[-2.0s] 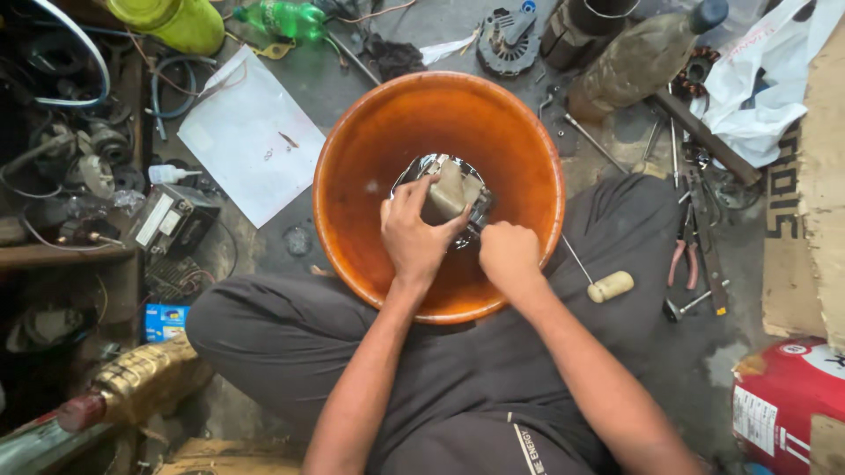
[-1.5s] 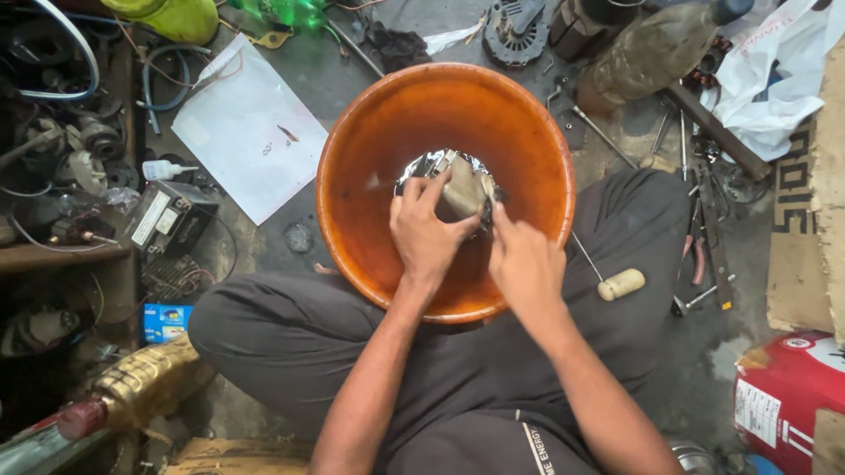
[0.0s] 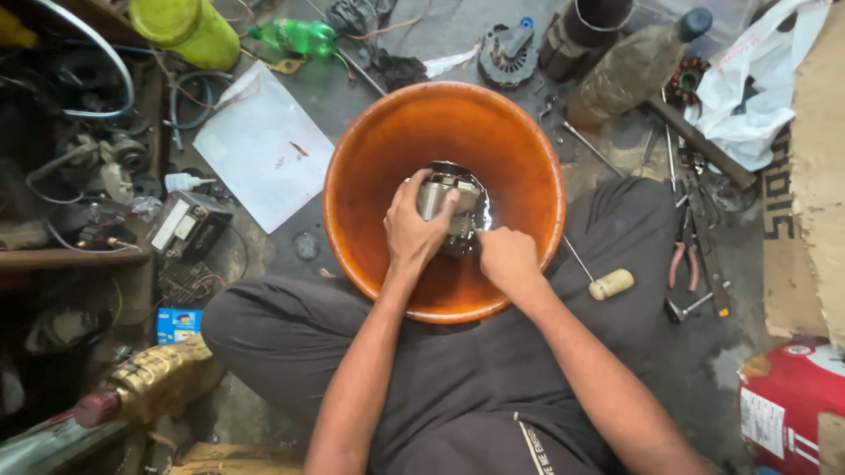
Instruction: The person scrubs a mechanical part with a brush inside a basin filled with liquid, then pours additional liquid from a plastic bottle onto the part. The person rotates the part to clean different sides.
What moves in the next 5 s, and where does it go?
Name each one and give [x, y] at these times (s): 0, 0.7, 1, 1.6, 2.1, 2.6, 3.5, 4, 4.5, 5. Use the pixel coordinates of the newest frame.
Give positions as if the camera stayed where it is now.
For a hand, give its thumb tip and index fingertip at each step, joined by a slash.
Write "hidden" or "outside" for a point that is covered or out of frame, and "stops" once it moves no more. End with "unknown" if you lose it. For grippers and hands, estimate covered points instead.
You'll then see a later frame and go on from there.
toothbrush: [477, 234] [483, 197] [455, 201] [477, 199] [485, 208] [472, 206] [451, 209] [459, 208] [521, 219] [469, 211]
left hand: [454, 192]/[423, 167] [383, 189]/[396, 185] [389, 194]/[407, 187] [389, 200]/[410, 191] [393, 195]/[409, 186] [390, 192]/[408, 185] [385, 194]/[394, 187] [417, 189]/[412, 189] [473, 206]/[432, 167] [472, 209]/[424, 168]
right hand: [488, 243]/[484, 242] [488, 212]/[487, 192] [464, 229]/[460, 203] [474, 224]/[472, 200] [485, 228]/[485, 207] [483, 224]/[482, 202] [468, 233]/[464, 210] [461, 232]/[459, 209] [518, 223]/[523, 221] [478, 222]/[477, 203]

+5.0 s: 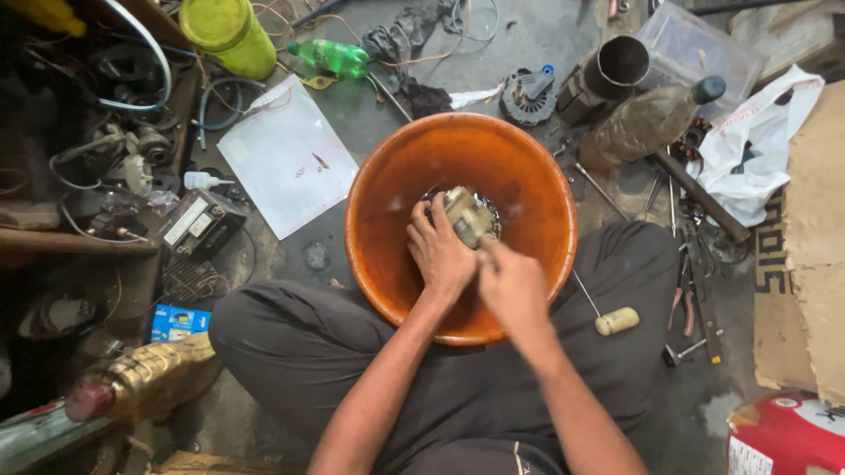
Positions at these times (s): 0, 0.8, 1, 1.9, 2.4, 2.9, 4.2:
metal alternator: [459, 218] [455, 220] [458, 221] [457, 220] [458, 220] [456, 222] [448, 205]
toothbrush: [481, 237] [481, 211] [483, 215] [484, 217] [482, 217] [484, 218] [490, 216]
left hand: [480, 236]/[438, 192] [479, 235]/[436, 200] [484, 232]/[438, 197] [477, 237]/[467, 192] [475, 239]/[469, 195] [475, 240]/[468, 193] [462, 218]/[437, 180]
right hand: [489, 248]/[488, 230] [483, 241]/[484, 235] [486, 229]/[487, 230] [493, 229]/[491, 214] [486, 228]/[481, 214] [490, 227]/[485, 215] [495, 240]/[493, 223]

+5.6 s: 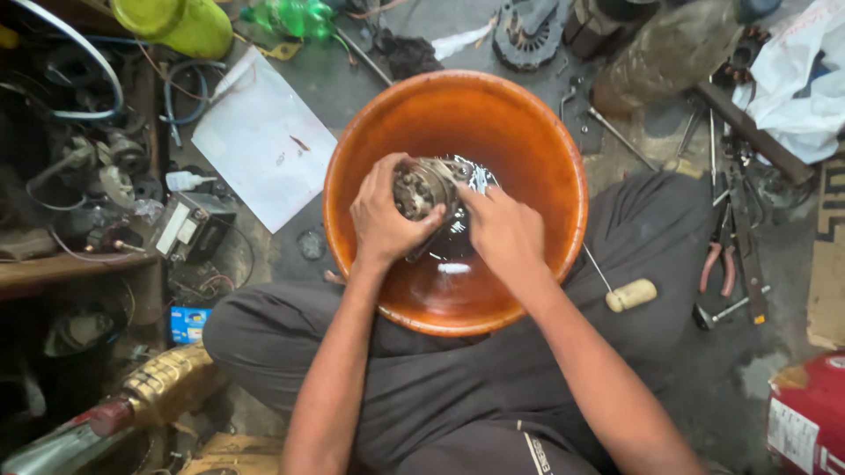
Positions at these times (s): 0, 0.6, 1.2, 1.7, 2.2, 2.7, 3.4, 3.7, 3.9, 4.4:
metal alternator: [421, 191] [435, 184] [439, 181] [441, 179] [445, 180] [446, 178] [442, 177] [438, 171] [437, 175] [451, 184]
toothbrush: [461, 186] [465, 168] [473, 174] [500, 223] [481, 172] [484, 165] [480, 186] [508, 219] [489, 223] [507, 206]
left hand: [443, 207]/[407, 157] [457, 196]/[424, 154] [463, 186]/[425, 149] [465, 183]/[426, 137] [465, 185]/[438, 150] [465, 184]/[437, 147] [463, 180]/[433, 146] [456, 161]/[410, 140] [434, 158]/[394, 139] [466, 197]/[453, 156]
right hand: [468, 204]/[456, 186] [487, 207]/[475, 180] [484, 215]/[480, 185] [508, 227]/[505, 221] [491, 205]/[484, 175] [495, 200]/[487, 175] [489, 209]/[485, 197] [512, 234]/[507, 221] [506, 233]/[502, 231] [514, 231]/[510, 203]

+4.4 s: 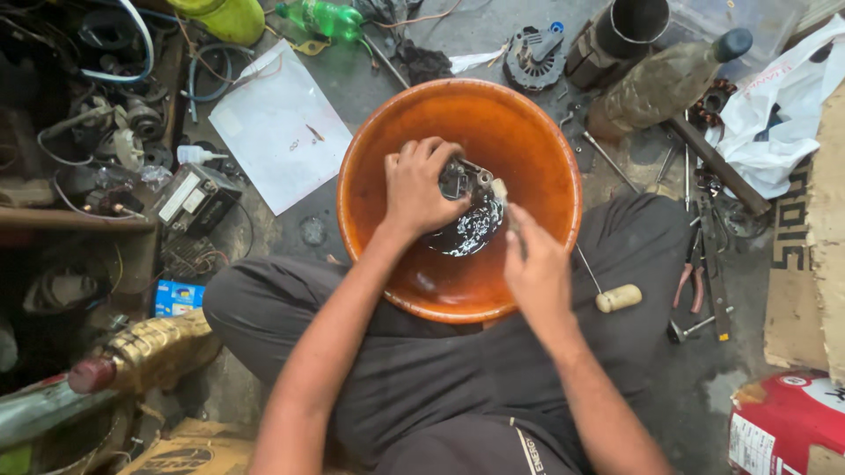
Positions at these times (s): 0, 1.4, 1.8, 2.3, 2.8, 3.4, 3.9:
toothbrush: [507, 207] [508, 232] [486, 187] [557, 224] [512, 228] [454, 190] [460, 202]
left hand: [468, 197]/[460, 157] [475, 206]/[444, 135] [466, 214]/[455, 139] [452, 225]/[453, 137] [472, 211]/[437, 134] [472, 208]/[441, 139] [469, 208]/[443, 139]
right hand: [512, 231]/[510, 204] [517, 236]/[512, 226] [505, 210]/[496, 188] [553, 232]/[550, 217] [523, 246]/[515, 228] [475, 218]/[462, 199] [469, 214]/[457, 197]

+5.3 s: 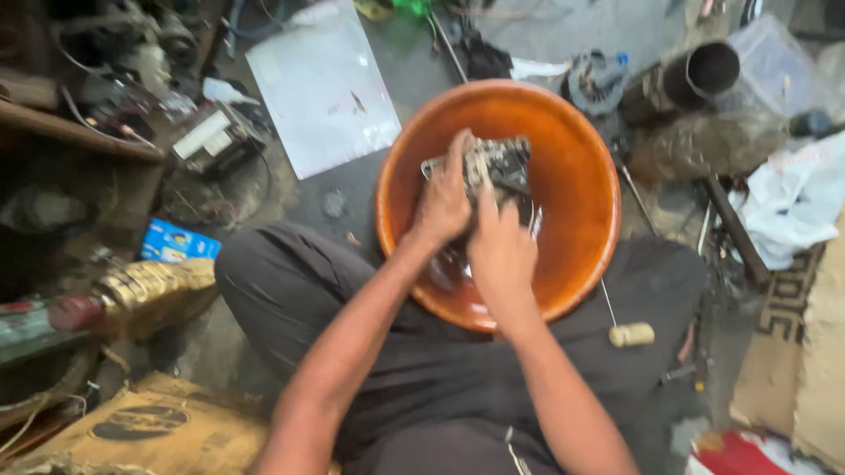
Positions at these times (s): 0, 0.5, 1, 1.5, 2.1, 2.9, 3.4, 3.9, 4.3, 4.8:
metal alternator: [490, 169] [492, 172] [488, 174] [491, 186] [480, 179] [481, 182] stops
toothbrush: [485, 182] [478, 176] [524, 233] [535, 214] [507, 171] [507, 171] [494, 161] [493, 154] [500, 154] [508, 252]
left hand: [482, 178]/[464, 125] [491, 193]/[463, 122] [483, 228]/[460, 143] [498, 221]/[478, 132] [493, 197]/[470, 138] [498, 210]/[473, 142] [492, 207]/[479, 137] [492, 208]/[480, 134] [490, 218]/[477, 135] [470, 231]/[495, 141]
right hand: [488, 219]/[486, 181] [488, 219]/[481, 182] [526, 246]/[528, 241] [536, 242]/[539, 216] [500, 205]/[500, 183] [502, 204]/[504, 174] [502, 193]/[498, 166] [504, 201]/[501, 173] [513, 193]/[513, 168] [515, 259]/[517, 251]

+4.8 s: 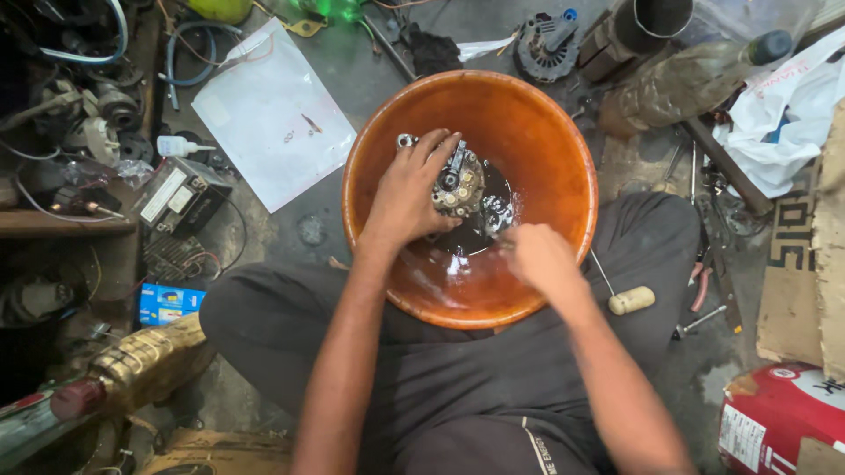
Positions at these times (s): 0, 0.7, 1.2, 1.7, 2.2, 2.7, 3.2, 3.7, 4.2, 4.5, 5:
toothbrush: [499, 237] [489, 191] [486, 189] [477, 209] [540, 204] [520, 189] [481, 196] [519, 256] stops
dirty plastic bottle with blue cap: [684, 86] [684, 86] [684, 86] [684, 86] [684, 86] [684, 86] [684, 86] [684, 86] [670, 87] [756, 136] [646, 155]
left hand: [454, 227]/[457, 133] [448, 229]/[461, 137] [449, 227]/[461, 138] [460, 222]/[451, 132] [461, 220]/[420, 134] [475, 209]/[433, 135] [464, 218]/[431, 138] [456, 217]/[422, 136] [453, 220]/[426, 133] [430, 214]/[424, 148] [450, 169]/[451, 154]
right hand: [507, 243]/[508, 234] [503, 212]/[501, 194] [499, 206]/[495, 190] [483, 222]/[483, 201] [536, 221]/[540, 211] [521, 209]/[521, 193] [493, 226]/[493, 203] [623, 170]/[613, 159] [696, 54]/[613, 88] [758, 149]/[762, 97] [588, 166]/[690, 111]

